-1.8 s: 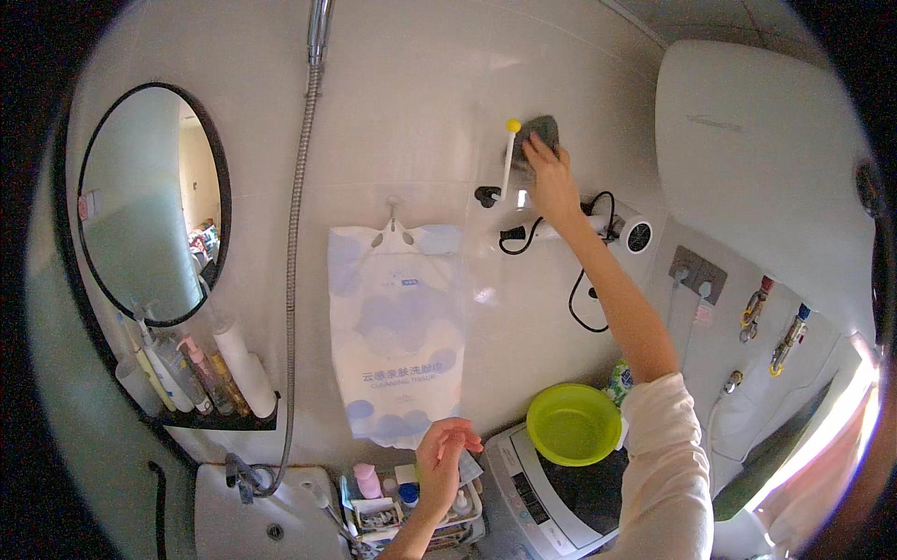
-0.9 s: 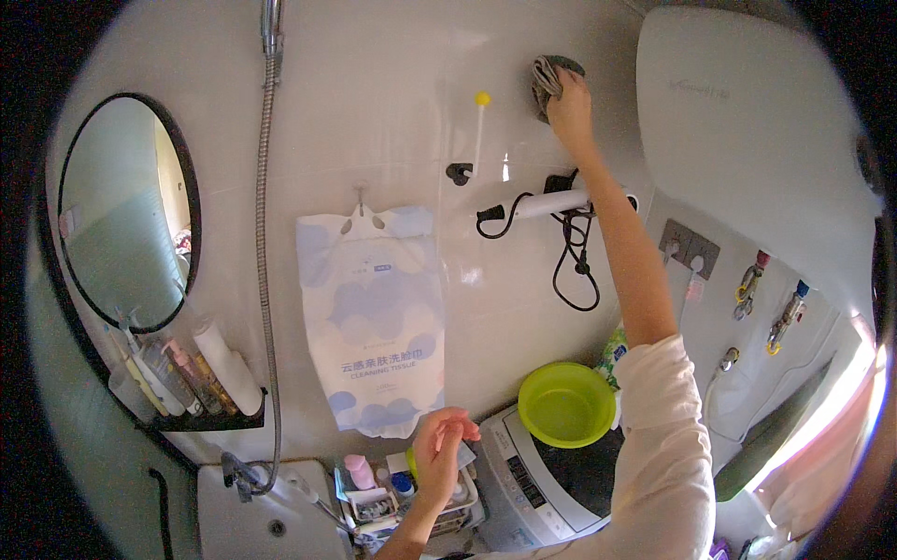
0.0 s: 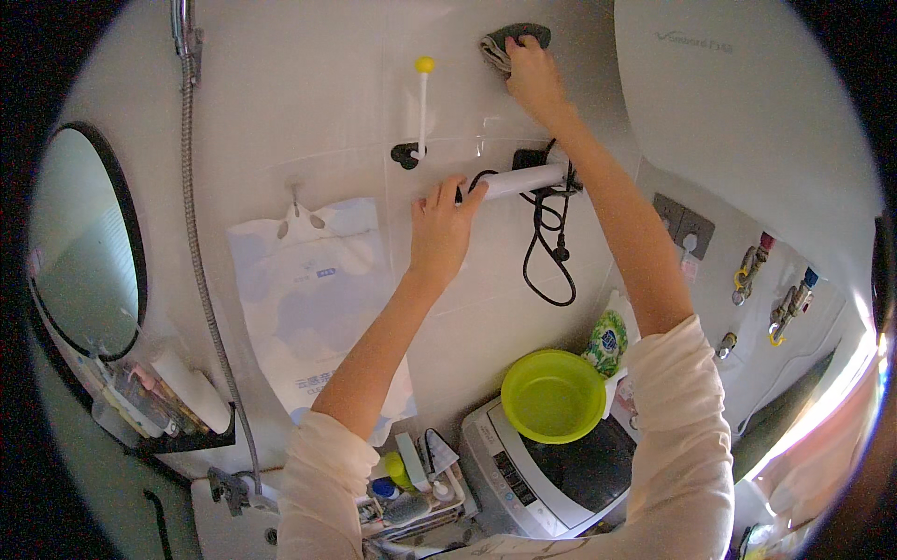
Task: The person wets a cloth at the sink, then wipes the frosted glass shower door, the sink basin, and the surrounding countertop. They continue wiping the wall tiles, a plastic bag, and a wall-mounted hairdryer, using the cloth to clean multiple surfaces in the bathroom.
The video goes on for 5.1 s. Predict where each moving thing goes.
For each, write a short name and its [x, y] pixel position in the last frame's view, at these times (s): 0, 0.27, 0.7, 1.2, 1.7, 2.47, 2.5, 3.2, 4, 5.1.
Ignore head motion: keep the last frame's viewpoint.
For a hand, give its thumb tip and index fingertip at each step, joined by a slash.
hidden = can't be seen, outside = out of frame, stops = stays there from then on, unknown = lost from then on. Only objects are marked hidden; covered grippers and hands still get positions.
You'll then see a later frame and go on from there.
grey cleaning cloth: [513, 45] [511, 45] [510, 54] [525, 68] [488, 7] [445, 54] [449, 66] [484, 78] [435, 75] [446, 81]
left hand: [465, 212]/[479, 188] [471, 208]/[485, 186] [474, 215]/[482, 180] [443, 223]/[456, 195] [361, 188]/[359, 150] [328, 161]/[313, 117] [328, 160]/[313, 117] [437, 119]/[428, 121] stops
right hand: [517, 75]/[510, 40] [519, 72]/[509, 38] [511, 83]/[508, 53] [519, 91]/[521, 76] [500, 24]/outside [475, 64]/[440, 41] [473, 71]/[443, 48] [514, 83]/[485, 51] [474, 71]/[439, 41] [459, 86]/[429, 54]

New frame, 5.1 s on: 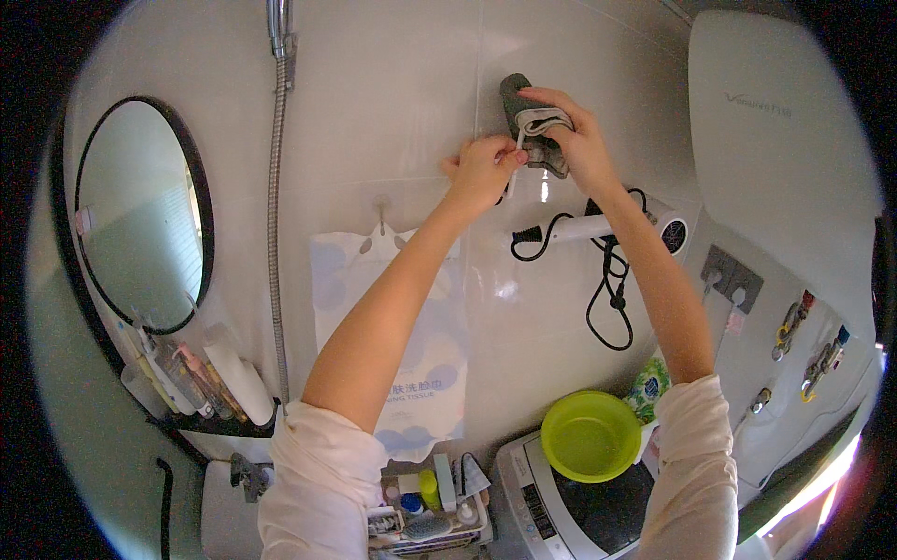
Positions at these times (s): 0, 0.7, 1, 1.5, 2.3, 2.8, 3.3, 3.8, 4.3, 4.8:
grey cleaning cloth: [535, 125] [571, 114] [530, 119] [562, 139] [548, 107] [506, 106] [530, 111] [512, 101] [538, 123] [579, 113]
right hand: [547, 131]/[520, 96] [572, 89]/[570, 92] [524, 104]/[528, 96] [554, 109]/[553, 120] [540, 89]/[540, 88] [508, 134]/[500, 100] [517, 83]/[515, 90] [518, 122]/[514, 97] [542, 100]/[544, 110] [579, 94]/[588, 89]

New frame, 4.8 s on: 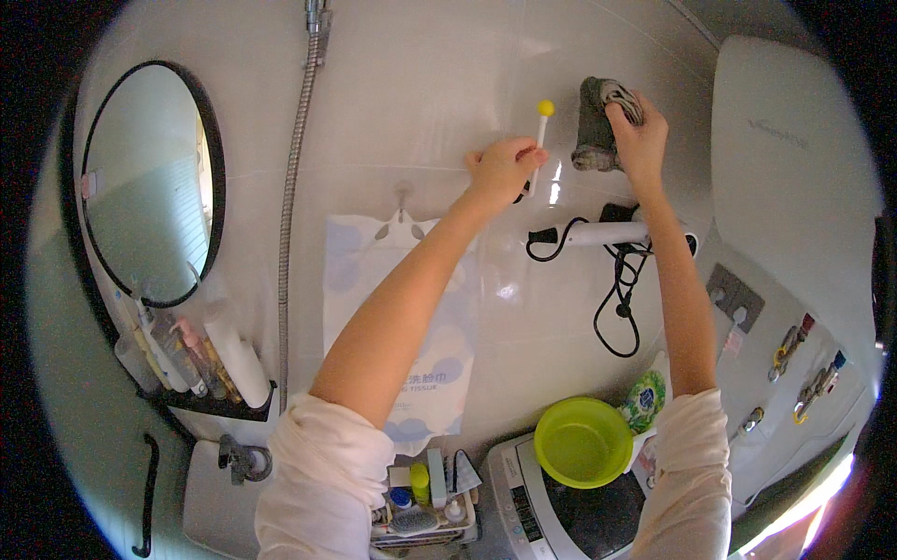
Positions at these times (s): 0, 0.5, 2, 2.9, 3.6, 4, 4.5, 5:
grey cleaning cloth: [604, 122] [565, 157] [550, 105] [539, 103] [524, 108] [555, 113] [592, 180] [563, 127]
left hand: [545, 154]/[535, 166] [548, 153]/[537, 164] [550, 157]/[540, 165] [547, 153]/[540, 166] [546, 157]/[536, 167] [546, 156]/[537, 169] [549, 158]/[535, 161] [438, 153]/[456, 103]
right hand: [606, 104]/[614, 100] [564, 135]/[572, 117] [551, 133]/[553, 105] [548, 128]/[544, 98] [530, 109]/[524, 88] [560, 127]/[567, 104] [605, 150]/[600, 144] [555, 136]/[561, 114]

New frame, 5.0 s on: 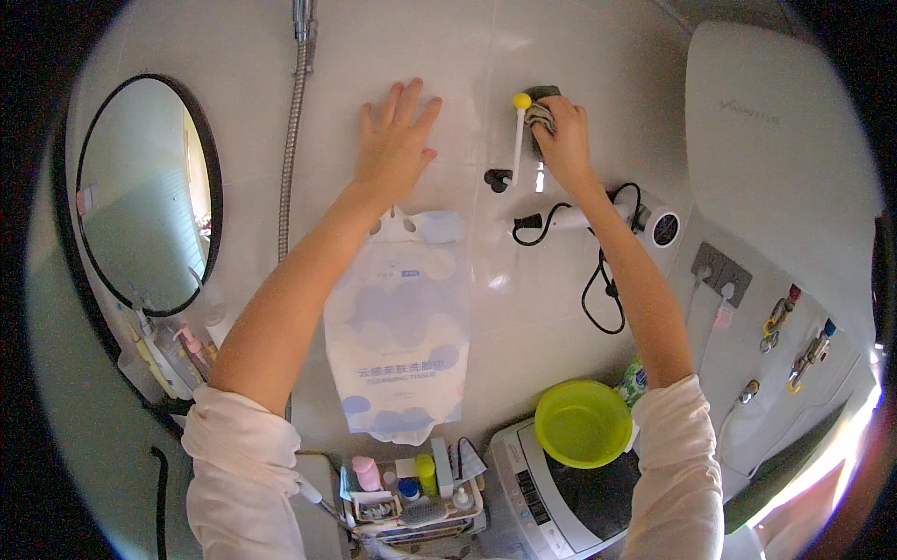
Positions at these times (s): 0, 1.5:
grey cleaning cloth: [542, 118] [575, 152]
right hand: [536, 127]/[540, 105] [580, 134]/[593, 124]

